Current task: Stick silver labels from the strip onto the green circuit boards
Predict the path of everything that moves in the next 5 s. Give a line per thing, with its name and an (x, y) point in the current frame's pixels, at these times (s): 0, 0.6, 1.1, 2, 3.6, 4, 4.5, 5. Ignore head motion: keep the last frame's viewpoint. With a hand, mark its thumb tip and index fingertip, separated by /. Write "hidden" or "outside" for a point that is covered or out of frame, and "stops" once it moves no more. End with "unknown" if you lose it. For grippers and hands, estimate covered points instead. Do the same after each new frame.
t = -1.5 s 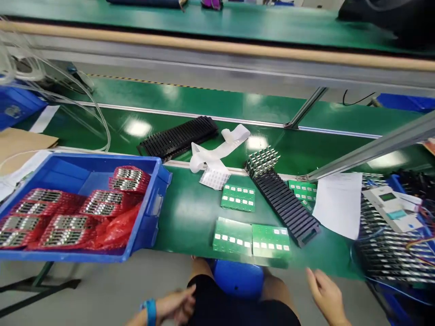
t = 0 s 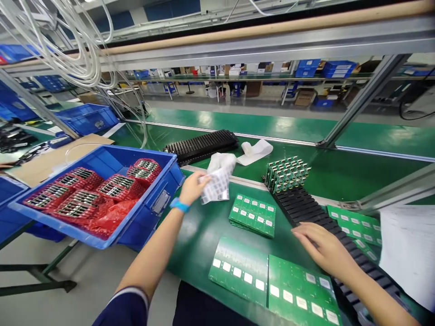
strip of silver labels: (217, 181) (201, 229) (202, 248) (210, 244) hidden hidden hidden (195, 294)
left hand: (214, 183)/(210, 181) (182, 265)/(183, 237) (177, 296)/(181, 278) (190, 258)/(191, 258) unknown
right hand: (297, 236)/(292, 234) (195, 253)/(199, 216) (195, 301)/(190, 276) (203, 267)/(200, 258) (280, 259)/(284, 260) (298, 268)/(304, 272) (299, 271)/(304, 275) (302, 268)/(296, 255)

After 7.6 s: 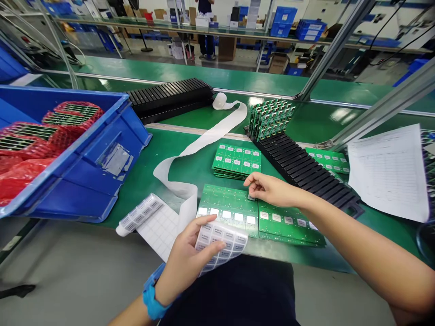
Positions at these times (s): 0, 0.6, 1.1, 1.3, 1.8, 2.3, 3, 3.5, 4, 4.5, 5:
strip of silver labels: (219, 244) (210, 239) (211, 242) (212, 243) (213, 244) (212, 247) (212, 252) (214, 250) (209, 250) (208, 247) (213, 254)
left hand: (218, 238)/(213, 218) (213, 224)/(209, 217) (211, 227)/(214, 224) (209, 223)/(214, 227) (210, 227)/(209, 236) (214, 238)/(214, 234) (223, 244)/(219, 239) (209, 238)/(220, 229) (205, 229)/(210, 236) (203, 225)/(203, 240) (213, 238)/(220, 232)
right hand: (253, 193)/(247, 186) (253, 198)/(249, 195) (222, 230)/(224, 229) (224, 227)/(221, 231) (230, 229)/(226, 227) (238, 231)/(234, 217) (238, 193)/(237, 181) (229, 189)/(232, 192) (228, 192)/(230, 189) (210, 212)/(214, 215) (215, 191)/(223, 195)

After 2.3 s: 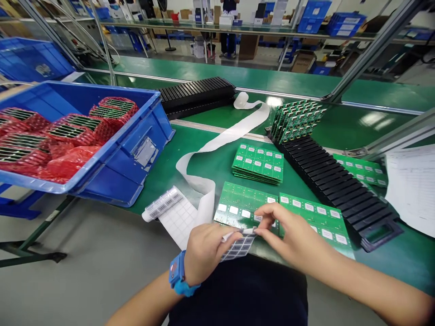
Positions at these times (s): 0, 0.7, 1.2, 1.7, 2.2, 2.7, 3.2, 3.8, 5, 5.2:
green circuit board: (315, 223) (315, 223) (315, 223) (315, 223) (315, 223) (315, 223) (315, 223) (315, 223) (262, 157) (258, 159)
green circuit board: (246, 205) (246, 205) (246, 205) (246, 205) (246, 205) (246, 205) (246, 205) (246, 205) (262, 160) (257, 163)
left hand: (236, 236)/(237, 232) (245, 243)/(241, 237) (232, 235)/(242, 227) (228, 226)/(231, 233) (227, 222)/(224, 236) (235, 235)/(241, 231) stops
right hand: (262, 232)/(258, 218) (259, 194)/(259, 182) (250, 189)/(253, 193) (248, 193)/(251, 190) (235, 210)/(238, 213) (236, 190)/(243, 194) (234, 183)/(230, 173) (255, 193)/(259, 185) (255, 176)/(254, 152) (250, 175)/(250, 152)

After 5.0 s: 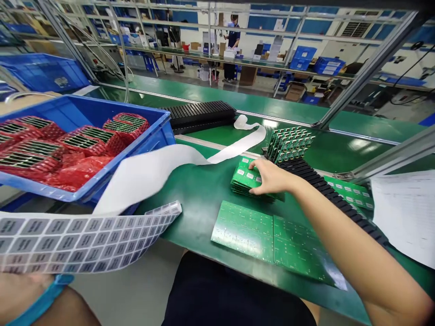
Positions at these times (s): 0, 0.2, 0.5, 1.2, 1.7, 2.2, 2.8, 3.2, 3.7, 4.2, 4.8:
strip of silver labels: hidden hidden (206, 242) (216, 248) (213, 250) (174, 250) (175, 256) (192, 264) (181, 234) (203, 242) (200, 247)
right hand: (252, 193)/(251, 171) (247, 193)/(247, 170) (227, 225)/(222, 212) (233, 232)/(231, 232) (232, 238)/(224, 235) (224, 220)/(229, 227) (221, 223)/(226, 223) (231, 227)/(229, 219) (234, 231)/(232, 230) (208, 221)/(207, 222) (242, 231)/(247, 238)

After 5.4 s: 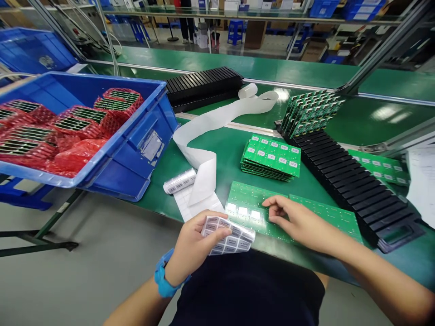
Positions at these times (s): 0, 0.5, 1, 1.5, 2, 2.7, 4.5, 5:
strip of silver labels: (228, 235) (233, 234) (236, 239) (234, 237) (239, 244) (257, 237) (245, 164) (281, 222)
left hand: (228, 230)/(225, 219) (236, 229)/(233, 222) (230, 225)/(233, 227) (231, 226)/(234, 226) (245, 231)/(246, 231) (254, 224)/(257, 226) (259, 196)/(250, 156) (293, 225)/(289, 220)
right hand: (274, 215)/(267, 208) (268, 225)/(263, 215) (247, 237)/(240, 227) (285, 216)/(288, 222) (289, 221)/(292, 218) (301, 225)/(297, 221) (334, 228)/(324, 219) (333, 235)/(327, 228)

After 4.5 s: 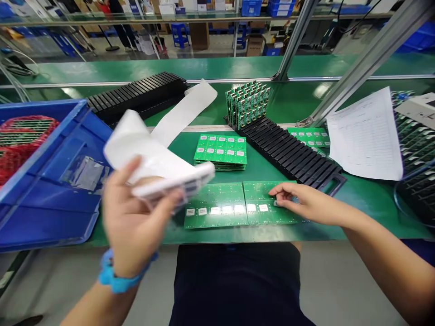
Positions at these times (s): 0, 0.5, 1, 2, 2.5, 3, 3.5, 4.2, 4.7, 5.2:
strip of silver labels: (163, 172) (231, 213) (232, 219) (235, 218) (238, 219) (240, 221) (237, 229) (242, 236) (244, 238) (242, 225)
left hand: (190, 198)/(166, 163) (240, 212)/(239, 208) (238, 216)/(243, 213) (230, 209)/(235, 205) (232, 216)/(241, 208) (240, 218)/(241, 219) (238, 221)/(229, 231) (255, 237)/(245, 241) (255, 235)/(245, 240) (237, 216)/(247, 210)
right hand: (278, 202)/(272, 196) (280, 208)/(276, 204) (252, 218)/(255, 222) (289, 205)/(294, 210) (301, 202)/(297, 196) (302, 204)/(299, 201) (279, 183)/(279, 185) (293, 183)/(297, 180) (281, 185)/(275, 177) (273, 213)/(270, 201)

